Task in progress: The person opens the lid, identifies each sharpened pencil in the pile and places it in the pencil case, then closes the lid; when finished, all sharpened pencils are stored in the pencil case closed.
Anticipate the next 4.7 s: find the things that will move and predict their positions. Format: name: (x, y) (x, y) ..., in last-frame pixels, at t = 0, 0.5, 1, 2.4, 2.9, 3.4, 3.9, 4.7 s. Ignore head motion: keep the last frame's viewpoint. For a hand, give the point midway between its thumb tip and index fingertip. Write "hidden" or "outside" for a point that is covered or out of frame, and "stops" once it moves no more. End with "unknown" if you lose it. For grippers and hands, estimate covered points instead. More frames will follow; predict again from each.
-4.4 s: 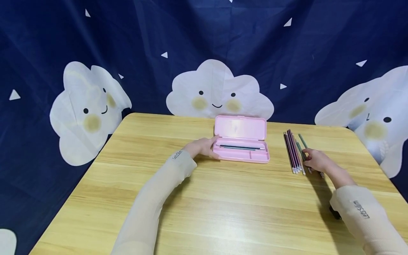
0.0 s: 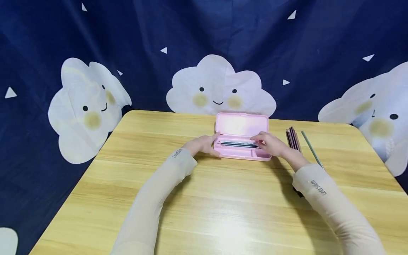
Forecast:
tan pencil: (299, 147) (299, 147) (299, 147) (299, 147) (301, 150) (303, 151) (303, 144) (275, 141)
right hand: (254, 142) (269, 144) (286, 146) (304, 150) (304, 151) (305, 153) (304, 145) (282, 144)

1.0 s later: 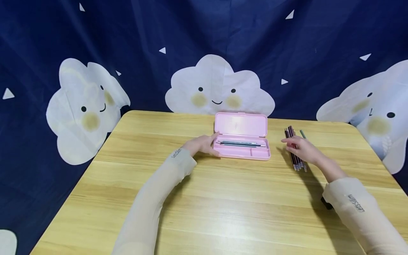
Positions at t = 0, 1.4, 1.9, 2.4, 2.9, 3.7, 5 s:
tan pencil: (298, 148) (298, 148) (300, 149) (302, 149) (302, 142) (274, 140) (242, 138)
right hand: (285, 145) (303, 149) (302, 150) (304, 152) (302, 144) (281, 143) (248, 140)

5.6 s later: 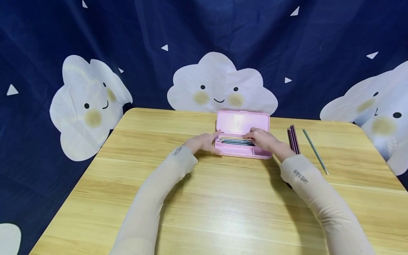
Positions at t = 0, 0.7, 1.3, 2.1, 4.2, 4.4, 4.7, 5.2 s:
red pencil: (294, 148) (294, 148) (294, 148) (294, 148) (291, 148) (291, 149) (294, 146) (288, 137)
right hand: (247, 139) (255, 140) (273, 143) (288, 147) (290, 149) (291, 148) (294, 143) (288, 137)

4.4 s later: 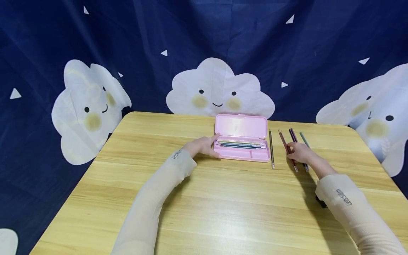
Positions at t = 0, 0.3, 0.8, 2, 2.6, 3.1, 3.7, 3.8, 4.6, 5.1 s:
red pencil: (288, 151) (291, 148) (285, 139) (247, 144) (240, 145) stops
right hand: (288, 151) (290, 146) (285, 140) (253, 144) (246, 146) (248, 146) (259, 144) (262, 144) (273, 149) (271, 149)

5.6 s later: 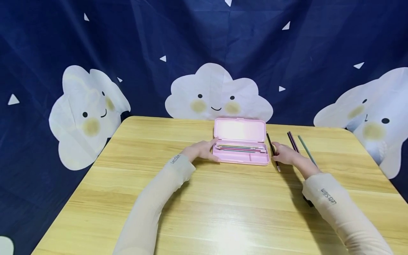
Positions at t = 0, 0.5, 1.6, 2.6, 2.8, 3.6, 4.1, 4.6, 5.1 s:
black pencil: (273, 152) (278, 151) (260, 140) (240, 146) stops
right hand: (272, 150) (279, 149) (269, 145) (247, 146) (245, 146) (255, 144) (266, 143) (269, 138) (264, 133)

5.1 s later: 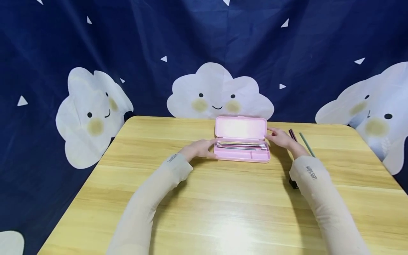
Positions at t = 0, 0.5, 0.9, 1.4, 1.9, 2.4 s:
pink pencil case: (242, 140) (242, 140) (242, 144) (242, 149) (242, 149) hidden
left hand: (218, 148) (218, 148) (218, 148) (212, 135) (220, 144) unknown
right hand: (265, 131) (270, 126) (273, 131) (271, 144) (267, 148) unknown

